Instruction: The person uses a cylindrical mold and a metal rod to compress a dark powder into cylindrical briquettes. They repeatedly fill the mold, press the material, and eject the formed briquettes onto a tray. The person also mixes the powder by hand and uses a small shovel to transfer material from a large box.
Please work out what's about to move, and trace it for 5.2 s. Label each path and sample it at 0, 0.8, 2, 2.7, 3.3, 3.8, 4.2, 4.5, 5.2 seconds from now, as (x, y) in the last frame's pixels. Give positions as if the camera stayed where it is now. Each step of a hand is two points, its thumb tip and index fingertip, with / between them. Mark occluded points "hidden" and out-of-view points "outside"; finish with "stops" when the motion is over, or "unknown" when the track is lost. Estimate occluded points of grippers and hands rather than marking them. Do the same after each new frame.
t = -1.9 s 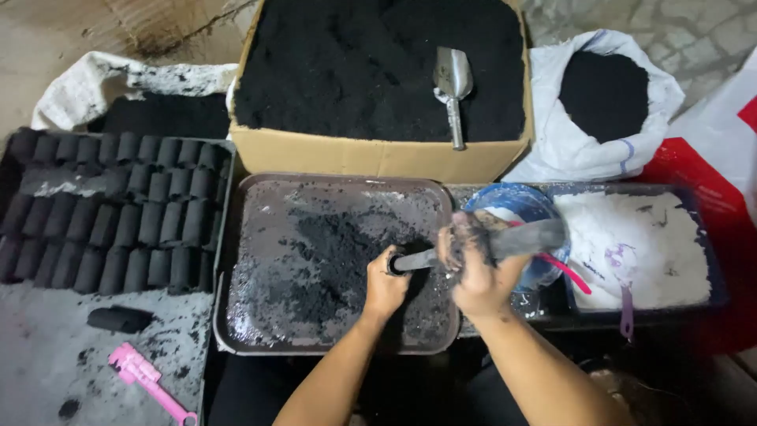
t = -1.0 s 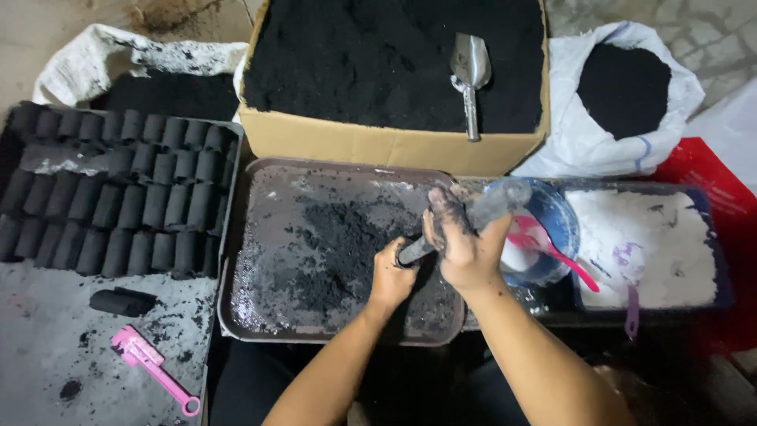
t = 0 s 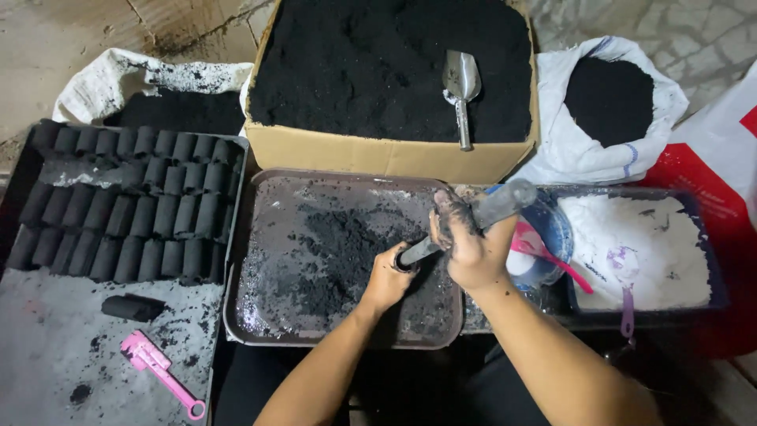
long metal rod: (464, 225) (443, 222) (442, 243) (470, 273) (463, 235) (450, 218) (459, 257) (460, 262) (522, 278)
left hand: (418, 266)/(416, 261) (419, 274)/(413, 268) (417, 267)/(414, 263) (410, 261)/(407, 263) (411, 260)/(408, 260) (412, 257)/(409, 253) (412, 264)/(409, 259) (418, 281)/(409, 236) (424, 268)/(416, 266)
right hand: (436, 190)/(443, 245) (421, 196)/(425, 228) (409, 214)/(420, 248) (427, 254)/(428, 266) (444, 220)/(436, 230) (425, 203)/(438, 231) (425, 234)/(442, 235) (434, 243)/(435, 249) (486, 263)/(509, 259)

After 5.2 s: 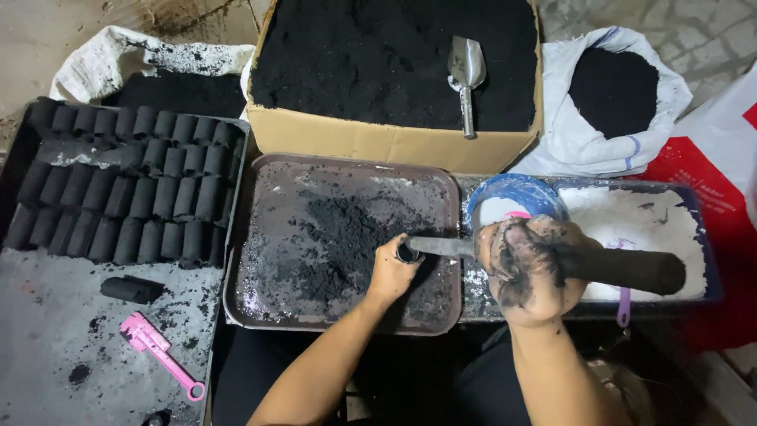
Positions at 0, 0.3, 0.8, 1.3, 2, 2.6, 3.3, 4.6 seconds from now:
long metal rod: (525, 258) (499, 259) (468, 256) (470, 203) (479, 217) (468, 224) (558, 261) (456, 203)
left hand: (425, 254)/(417, 252) (420, 254)/(413, 254) (419, 251)/(413, 252) (421, 252)/(411, 251) (419, 250)/(411, 250) (423, 276)/(413, 236) (420, 258)/(413, 256) (418, 254)/(408, 252)
right hand: (489, 244)/(513, 239) (466, 242)/(485, 241) (431, 238)/(444, 240) (442, 189)/(452, 193) (432, 218)/(438, 228) (440, 202)/(451, 227) (625, 244)/(640, 254) (478, 173)/(448, 171)

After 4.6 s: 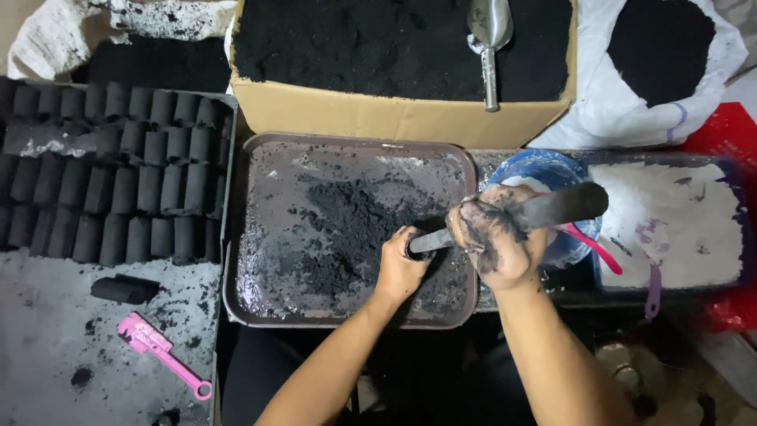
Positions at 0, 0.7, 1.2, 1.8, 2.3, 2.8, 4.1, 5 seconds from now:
long metal rod: (497, 222) (467, 275) (535, 278) (516, 247) (492, 223) (510, 220) (499, 232) (506, 245)
left hand: (434, 250)/(422, 248) (428, 244)/(422, 251) (434, 253)/(426, 249) (430, 252)/(423, 246) (429, 246)/(419, 245) (431, 246)/(423, 245) (432, 245)/(423, 245) (433, 246)/(418, 233)
right hand: (527, 183)/(487, 181) (458, 240)/(433, 233) (533, 253)/(514, 246) (500, 217)/(493, 216) (472, 208)/(474, 208) (495, 201)/(502, 206) (492, 227)/(506, 229) (533, 224)/(503, 259)

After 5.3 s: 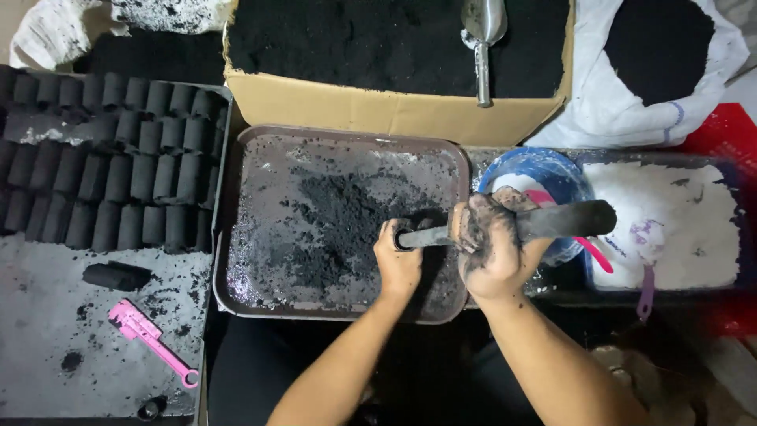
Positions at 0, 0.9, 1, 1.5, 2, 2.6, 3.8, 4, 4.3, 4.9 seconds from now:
long metal rod: (497, 228) (520, 220) (506, 215) (486, 195) (473, 203) (468, 242) (520, 220) (537, 224) (529, 228) (469, 179)
left hand: (421, 232)/(410, 232) (420, 251)/(416, 244) (420, 253)/(416, 246) (418, 255)/(413, 248) (416, 253)/(410, 246) (421, 254)/(401, 235) (418, 250)/(411, 249) (421, 251)/(418, 243) (420, 253)/(422, 233) (415, 257)/(409, 249)
right hand: (522, 202)/(489, 237) (585, 197)/(544, 218) (571, 187)/(530, 207) (534, 161)/(500, 175) (505, 181)/(470, 185) (496, 225)/(455, 218) (537, 197)/(532, 206) (590, 200)/(579, 218) (578, 212)/(560, 220) (462, 170)/(454, 174)

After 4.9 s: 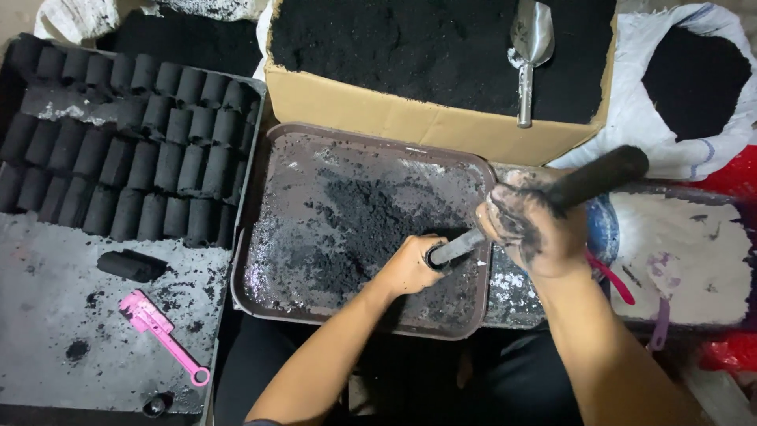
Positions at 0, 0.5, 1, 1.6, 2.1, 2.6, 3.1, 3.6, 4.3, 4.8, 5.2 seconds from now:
long metal rod: (530, 209) (542, 243) (497, 287) (536, 303) (543, 293) (542, 277) (570, 298) (591, 276) (554, 243) (553, 280) (578, 275)
left hand: (445, 274)/(441, 266) (446, 271)/(442, 265) (446, 264)/(440, 265) (452, 259)/(445, 254) (457, 266)/(449, 266) (449, 260)/(442, 258) (445, 267)/(430, 252) (447, 264)/(441, 261) (455, 267)/(451, 266) (447, 268)/(449, 259) (455, 269)/(448, 266)
right hand: (522, 199)/(515, 203) (529, 241)/(509, 230) (477, 265)/(508, 264) (508, 270)/(543, 271) (511, 261)/(537, 261) (507, 249)/(522, 250) (508, 262)/(520, 269) (560, 246)/(565, 255) (547, 228)/(550, 229) (548, 276)/(520, 260) (598, 276)/(565, 260)

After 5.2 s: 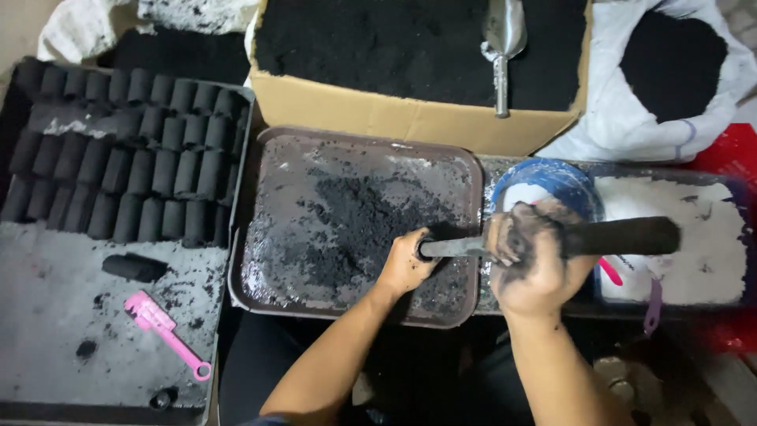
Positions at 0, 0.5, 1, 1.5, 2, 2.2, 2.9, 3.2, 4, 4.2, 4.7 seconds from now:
long metal rod: (535, 241) (515, 238) (507, 225) (512, 250) (581, 289) (568, 281) (498, 266) (504, 228) (473, 283) (516, 305) (525, 274)
left hand: (438, 255)/(432, 252) (434, 255)/(430, 251) (433, 250)/(428, 245) (434, 252)/(430, 248) (430, 255)/(424, 252) (430, 255)/(426, 251) (427, 253)/(425, 249) (430, 250)/(425, 247) (424, 257)/(429, 247) (420, 261)/(426, 250) (428, 253)/(423, 254)
right hand: (553, 240)/(522, 229) (541, 233)/(515, 229) (526, 221)/(506, 225) (556, 238)/(534, 249) (638, 320)/(645, 301) (608, 299)/(616, 296) (489, 253)/(503, 257) (501, 216)/(502, 207) (505, 278)/(486, 272) (509, 276)/(515, 298) (537, 270)/(530, 271)

